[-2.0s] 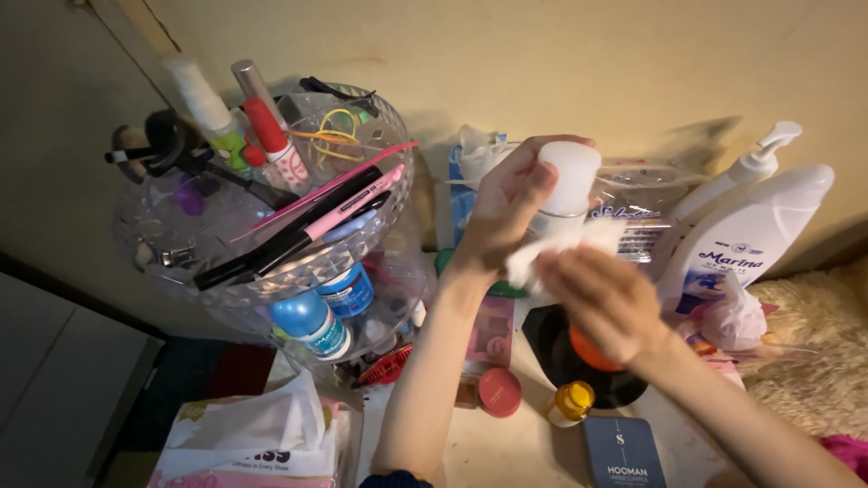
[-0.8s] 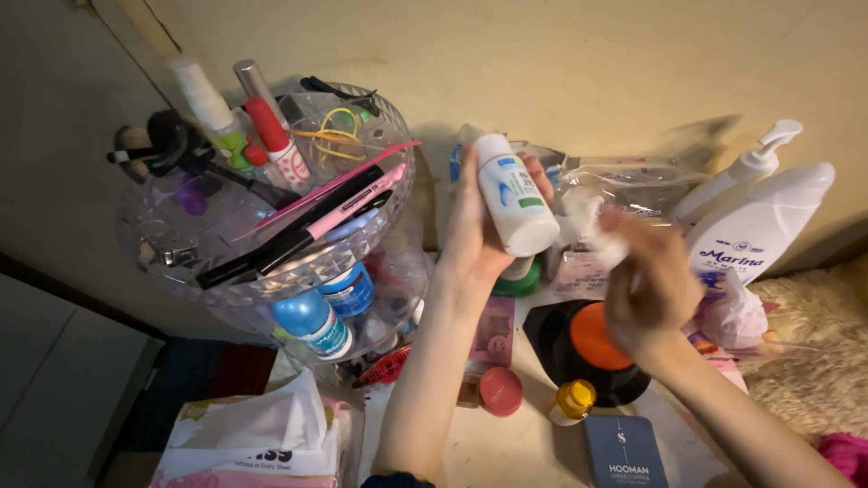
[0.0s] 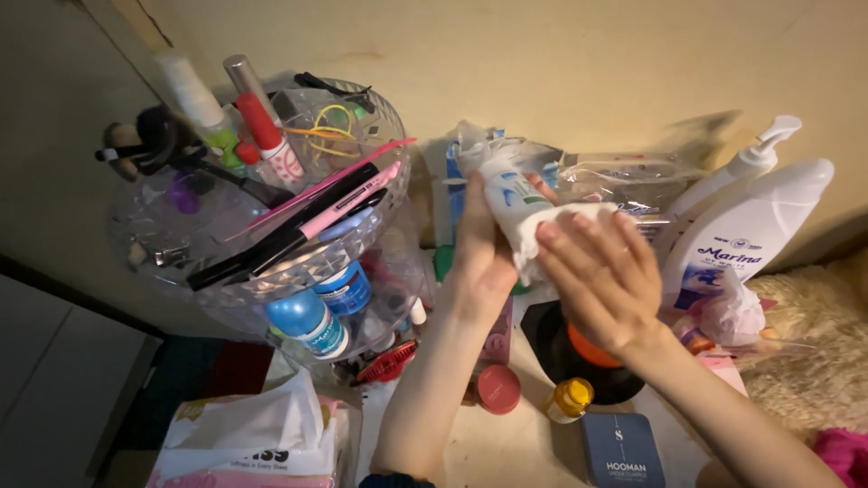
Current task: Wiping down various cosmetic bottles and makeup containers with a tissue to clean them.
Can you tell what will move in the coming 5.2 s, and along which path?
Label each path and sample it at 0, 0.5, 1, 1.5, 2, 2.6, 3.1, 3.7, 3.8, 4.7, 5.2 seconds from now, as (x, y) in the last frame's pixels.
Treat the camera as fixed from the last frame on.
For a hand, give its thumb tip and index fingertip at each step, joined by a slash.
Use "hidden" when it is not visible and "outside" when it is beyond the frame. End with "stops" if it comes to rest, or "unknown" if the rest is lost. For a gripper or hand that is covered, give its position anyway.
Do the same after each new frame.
white lotion bottle with blue and green label: (517, 206) (521, 207) (526, 202) (563, 220) (559, 226) (550, 228) (536, 215) (563, 208) (552, 259) (552, 219) (554, 280)
white tissue: (553, 233) (540, 249) (547, 260) (568, 209) (566, 212) (548, 226) (525, 283) (544, 246) (570, 198) (533, 263) (592, 217)
left hand: (472, 167)/(521, 169) (473, 169)/(525, 176) (478, 152)/(532, 170) (558, 168)/(599, 147) (546, 167)/(599, 144) (521, 149)/(584, 126) (529, 157)/(566, 112) (535, 155)/(597, 141) (547, 169)/(610, 148) (519, 153)/(589, 143) (548, 211)/(604, 160)
right hand: (557, 258)/(549, 243) (547, 279)/(535, 261) (552, 292)/(542, 277) (575, 268)/(567, 230) (569, 282)/(562, 234) (528, 308)/(555, 235) (526, 330)/(533, 290) (545, 312)/(542, 263) (566, 285)/(567, 226) (544, 318)/(531, 279) (597, 260)/(586, 238)

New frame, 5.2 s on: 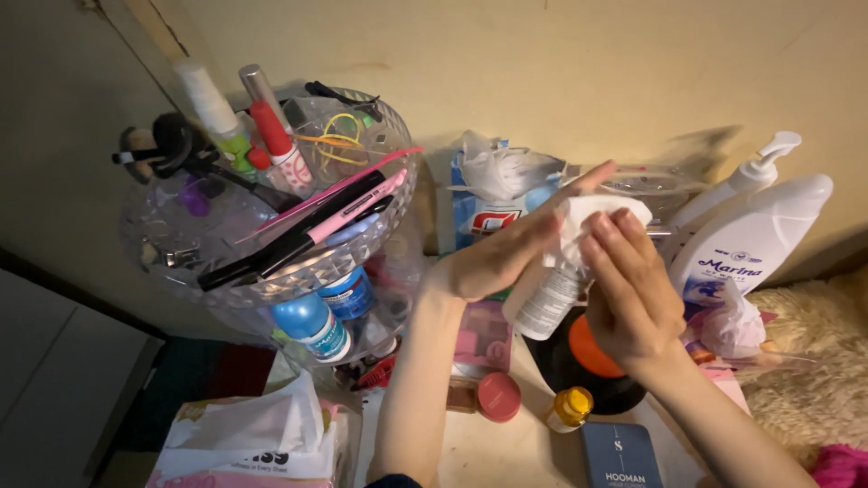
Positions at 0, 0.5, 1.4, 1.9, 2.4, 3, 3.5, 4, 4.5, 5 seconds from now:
white lotion bottle with blue and green label: (553, 281) (543, 243) (552, 245) (557, 245) (571, 252) (563, 256) (562, 225) (576, 235) (566, 256) (571, 251)
white tissue: (590, 220) (683, 189) (578, 255) (577, 264) (588, 276) (603, 261) (599, 274) (560, 273) (535, 304) (546, 292)
left hand: (548, 213)/(602, 165) (563, 312)/(590, 198) (568, 269)/(596, 226) (573, 273)/(597, 236) (578, 276)/(605, 236) (566, 279)/(599, 240) (582, 257)/(562, 169) (568, 202)/(608, 164) (570, 204)/(624, 178) (578, 212)/(619, 199)
right hand: (595, 262)/(585, 241) (678, 209)/(664, 192) (587, 276)/(583, 260) (574, 298)/(570, 279) (573, 308)/(578, 302) (594, 294)/(601, 275) (583, 289)/(601, 283) (566, 298)/(548, 294) (555, 336)/(532, 311) (563, 327)/(541, 313)

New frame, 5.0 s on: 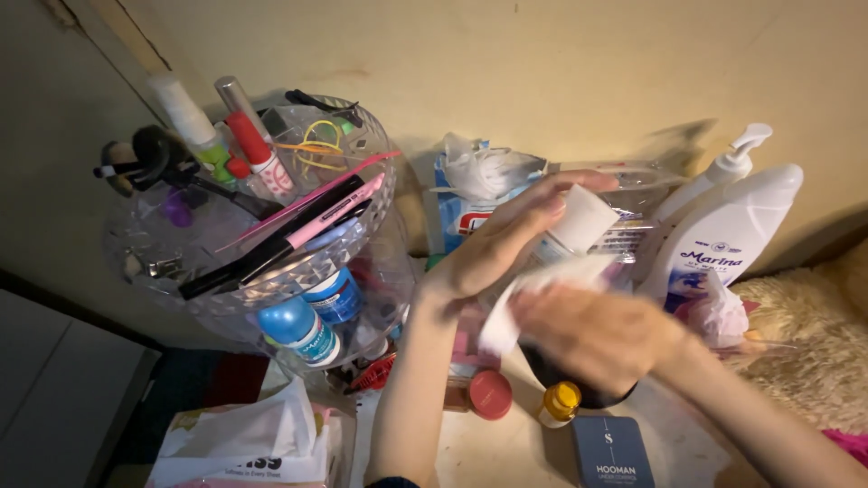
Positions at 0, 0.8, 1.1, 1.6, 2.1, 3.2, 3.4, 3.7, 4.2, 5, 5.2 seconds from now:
white lotion bottle with blue and green label: (556, 247) (544, 250) (529, 263) (551, 248) (550, 251) (534, 270) (549, 253) (539, 258) (545, 248) (513, 222) (519, 219)
white tissue: (533, 289) (517, 312) (589, 220) (524, 290) (520, 304) (587, 215) (521, 306) (584, 248) (528, 304) (598, 238) (546, 270)
left hand: (561, 208)/(601, 194) (558, 213)/(606, 171) (551, 204)/(585, 174) (545, 201)/(603, 201) (559, 208)/(606, 188) (554, 198)/(590, 207) (555, 198)/(600, 197) (554, 189)/(596, 198) (543, 191)/(597, 195) (467, 163)/(524, 180) (471, 179)/(526, 191)
right hand: (551, 323)/(528, 310) (544, 323)/(521, 316) (564, 282)/(543, 270) (556, 292)/(539, 286) (548, 322)/(528, 309) (564, 268)/(563, 255) (551, 319)/(531, 311) (572, 284)/(557, 271) (555, 336)/(530, 315) (610, 254)/(608, 238) (543, 301)/(531, 288)

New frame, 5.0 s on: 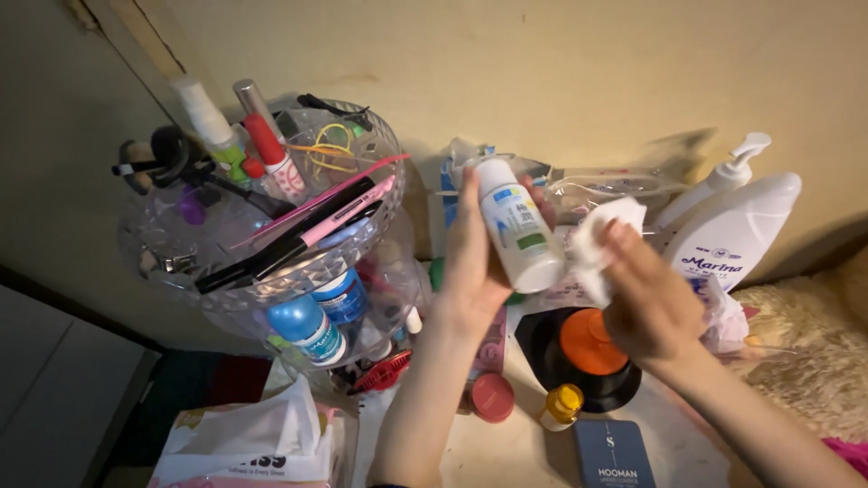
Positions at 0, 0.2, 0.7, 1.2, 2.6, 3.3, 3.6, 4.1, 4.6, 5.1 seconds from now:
white lotion bottle with blue and green label: (517, 225) (522, 222) (526, 217) (550, 255) (561, 228) (578, 202) (560, 196) (538, 203) (451, 239) (429, 252)
white tissue: (601, 241) (549, 273) (568, 271) (567, 222) (594, 195) (643, 185) (680, 178) (565, 237) (476, 263) (451, 274)
left hand: (472, 166)/(528, 184) (475, 182)/(530, 195) (477, 165)/(528, 176) (545, 175)/(589, 158) (555, 263)/(536, 116) (580, 251)/(542, 142) (572, 237)/(513, 130) (530, 243)/(481, 153) (281, 346)/(197, 342) (298, 353)/(217, 327)
right hand: (612, 257)/(611, 241) (546, 304)/(534, 290) (568, 306)/(555, 294) (567, 266)/(556, 250) (594, 222)/(572, 209) (644, 205)/(649, 207) (684, 194)/(684, 157) (531, 273)/(527, 231) (444, 299)/(442, 253) (425, 303)/(431, 263)

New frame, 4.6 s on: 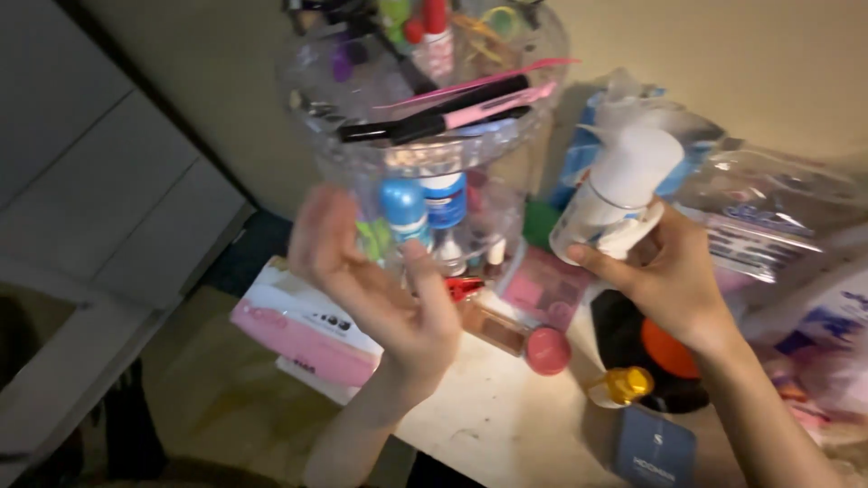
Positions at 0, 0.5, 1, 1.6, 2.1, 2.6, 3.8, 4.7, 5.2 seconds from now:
white lotion bottle with blue and green label: (613, 197) (571, 204) (573, 203) (586, 200) (594, 197) (601, 198) (616, 195) (521, 189) (502, 196)
white tissue: (632, 232) (588, 236) (589, 233) (602, 229) (610, 226) (617, 226) (629, 227) (522, 214) (525, 225)
clear rotating cosmetics organizer: (427, 129) (427, 138) (427, 146) (430, 143) (425, 140) (419, 141) (422, 139) (421, 147) (425, 139)
left hand: (430, 238)/(365, 202) (416, 254)/(359, 201) (422, 260)/(384, 210) (486, 295)/(461, 244) (459, 281)/(386, 237) (508, 327)/(461, 261) (481, 303)/(465, 251) (487, 310)/(482, 264) (488, 315)/(488, 269)
right hand: (580, 258)/(593, 209) (548, 255)/(567, 217) (548, 252)/(564, 217) (562, 249)/(576, 214) (567, 244)/(580, 199) (572, 244)/(585, 200) (576, 243)/(587, 206) (496, 232)/(514, 202) (493, 239)/(526, 201)

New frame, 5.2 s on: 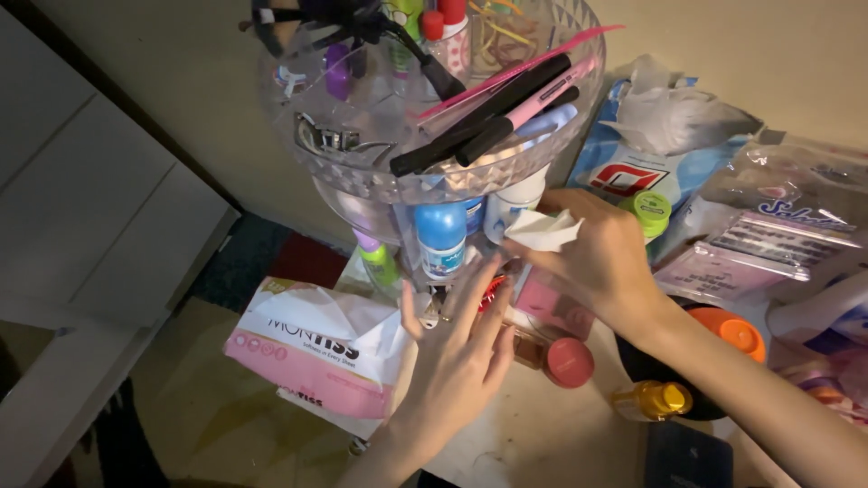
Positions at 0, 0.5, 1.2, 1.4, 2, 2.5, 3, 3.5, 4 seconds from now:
white tissue: (542, 230) (626, 206) (762, 253) (760, 254) (858, 248) outside outside outside outside
brown eyeshadow palette: (525, 348) (525, 348) (525, 348) (525, 321) (657, 344) (866, 247) outside outside (860, 196)
left hand: (508, 330)/(507, 281) (548, 356)/(554, 305) (524, 364)/(557, 327) (506, 353)/(541, 329) (627, 353)/(647, 294) (811, 263)/(863, 184) (828, 208)/(858, 167) (818, 171)/outside (768, 151)/outside
right hand: (509, 247)/(542, 205) (574, 218)/(594, 187) (706, 257)/(709, 246) (701, 258)/(703, 249) (786, 250)/(773, 229) (849, 238)/(845, 202) (853, 225)/(832, 203) (865, 208)/(847, 204) outside/(857, 197)

